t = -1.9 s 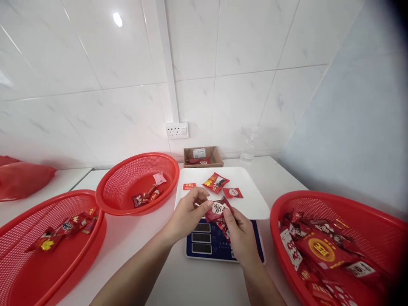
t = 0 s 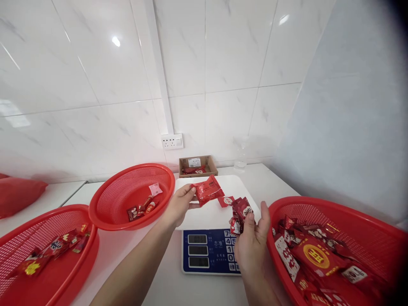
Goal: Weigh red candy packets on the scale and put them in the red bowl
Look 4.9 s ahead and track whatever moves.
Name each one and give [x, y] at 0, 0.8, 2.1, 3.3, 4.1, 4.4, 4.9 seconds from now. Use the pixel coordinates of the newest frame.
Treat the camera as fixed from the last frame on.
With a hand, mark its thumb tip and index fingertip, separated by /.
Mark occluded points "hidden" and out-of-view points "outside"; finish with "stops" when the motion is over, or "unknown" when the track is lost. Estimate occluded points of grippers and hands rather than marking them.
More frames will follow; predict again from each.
bunch of small red candy packets: [237, 221] hidden [219, 235] hidden hidden hidden hidden
red and yellow snack packet: [207, 190] [215, 209] [205, 211] [207, 219] [210, 214] [214, 219] [249, 213]
left hand: [197, 187]/[202, 189] [213, 228]/[223, 216] [206, 211]/[206, 212] [212, 222]/[214, 212] [201, 213]/[205, 218] [205, 217]/[208, 223] [184, 201]/[186, 191]
right hand: [250, 215]/[259, 203] [224, 219]/[222, 213] [219, 217]/[219, 218] [217, 219]/[214, 217] [213, 220]/[212, 222] [212, 223]/[210, 215] [252, 217]/[250, 210]

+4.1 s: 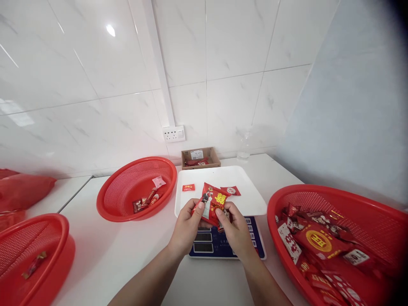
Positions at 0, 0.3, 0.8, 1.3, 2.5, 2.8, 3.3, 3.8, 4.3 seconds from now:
red and yellow snack packet: [214, 202] [217, 207] [252, 201] [271, 209] [234, 205] [235, 205] stops
small red packet with white circle: [231, 191] [231, 191] [231, 191] [231, 190] [213, 210] [215, 211] stops
left hand: [205, 202]/[208, 207] [209, 205]/[212, 211] [188, 192]/[189, 182] [228, 197]/[227, 187] [206, 206]/[205, 206] [209, 207]/[207, 204] [212, 209]/[209, 204] [210, 207]/[208, 204] [216, 219]/[218, 205]
right hand: [217, 208]/[216, 210] [215, 212]/[213, 203] [255, 204]/[253, 198] [272, 212]/[264, 198] [225, 208]/[223, 199] [227, 205]/[226, 196] [226, 206]/[224, 199] stops

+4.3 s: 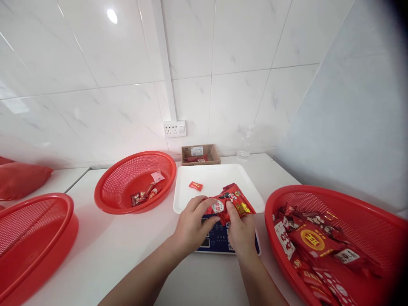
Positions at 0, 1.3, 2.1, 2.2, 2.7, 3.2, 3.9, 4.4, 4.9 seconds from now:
dark red packet with white round label: hidden hidden hidden hidden hidden [241, 198] [221, 202] [227, 200] [224, 195]
bunch of small red candy packets: hidden hidden hidden hidden hidden [235, 207] [215, 218] [211, 206] [216, 204]
red and yellow snack packet: [237, 201] [229, 204] [239, 203] [237, 203] [222, 200] [207, 183] stops
small red packet with white circle: [217, 207] [207, 212] [210, 195] [205, 198] stops
left hand: [215, 215]/[217, 201] [217, 210]/[212, 219] [200, 196]/[211, 186] [205, 198]/[214, 189] [212, 200]/[208, 196] [200, 187]/[194, 185] [212, 209]/[210, 211] [192, 198]/[190, 202] [190, 204]/[192, 198]
right hand: [227, 202]/[224, 196] [220, 206]/[218, 202] [241, 198]/[240, 190] [239, 198]/[240, 190] [236, 199]/[236, 190] [242, 199]/[247, 189] [217, 207]/[228, 188] [225, 203]/[231, 188] [216, 207]/[215, 201]

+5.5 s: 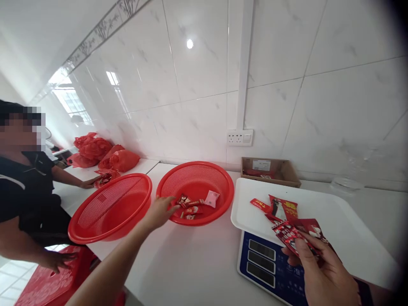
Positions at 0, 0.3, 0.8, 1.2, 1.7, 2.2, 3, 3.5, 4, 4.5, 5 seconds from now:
dark red packet with white round label: [310, 229] [310, 230] [309, 229] [309, 229] [377, 248] [380, 248] [381, 247] [374, 246] [367, 244] [306, 225] hidden
bunch of small red candy packets: [295, 237] [294, 237] [293, 235] [293, 234] [344, 245] [344, 243] [348, 243] [343, 243] [338, 242] [301, 240] [299, 238]
red and yellow snack packet: [283, 208] [283, 208] [283, 208] [283, 208] [283, 208] [290, 213] [257, 176] [208, 207] stops
small orange-red candy packet: [259, 205] [259, 205] [259, 205] [259, 205] [259, 205] [259, 205] [259, 205] [259, 205] [256, 199] [212, 189] [212, 189]
red plastic basket: [195, 193] [175, 222] [133, 242] [135, 199] stops
red plastic basket: [112, 207] [112, 207] [112, 207] [183, 186] [201, 194] [212, 197] stops
left hand: [178, 204]/[177, 197] [151, 197]/[144, 192] [147, 198]/[157, 194] [159, 180]/[161, 177] [204, 235]/[203, 227] [291, 247]/[296, 208] [260, 179]/[257, 173] [233, 194]/[237, 188] [249, 201]/[258, 200] [278, 229]/[277, 211] [306, 232]/[301, 225]
right hand: [297, 238]/[292, 230] [297, 238]/[293, 230] [297, 237]/[292, 230] [297, 236]/[293, 230] [350, 248]/[348, 241] [350, 247]/[346, 238] [354, 248]/[349, 239] [346, 245]/[343, 236] [339, 244]/[337, 236] [299, 243]/[309, 225] [281, 244]/[312, 225]

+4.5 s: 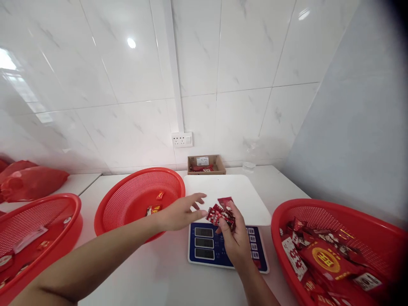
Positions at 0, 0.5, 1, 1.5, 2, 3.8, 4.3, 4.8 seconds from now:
bunch of small red candy packets: [221, 216] [219, 215] [169, 186] [154, 207] [138, 229] stops
left hand: [207, 213]/[208, 198] [222, 208]/[222, 204] [171, 178]/[170, 176] [162, 212]/[166, 210] outside outside unknown
right hand: [222, 218]/[227, 202] [212, 224]/[229, 201] [221, 220]/[232, 200] [218, 220]/[225, 202] [276, 272]/[267, 248] [336, 296]/[319, 276] [294, 273]/[280, 237] [321, 242]/[325, 243]

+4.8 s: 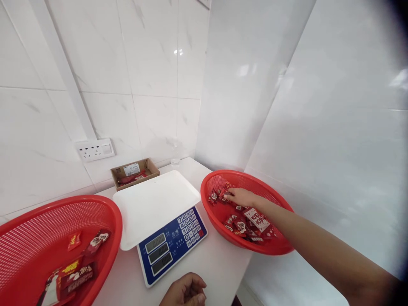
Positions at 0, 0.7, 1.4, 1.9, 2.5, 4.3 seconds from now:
small red candy with dark label: hidden [181, 190] [163, 200] stops
left hand: [204, 298]/[205, 290] [205, 302]/[205, 292] [206, 301]/[206, 291] [205, 300]/[205, 292] [206, 301]/[206, 292] [209, 305]/[208, 296]
right hand: [224, 196]/[225, 196] [180, 187]/[181, 183] [209, 185]/[206, 176] [228, 202]/[227, 203] [215, 208]/[216, 206] unknown

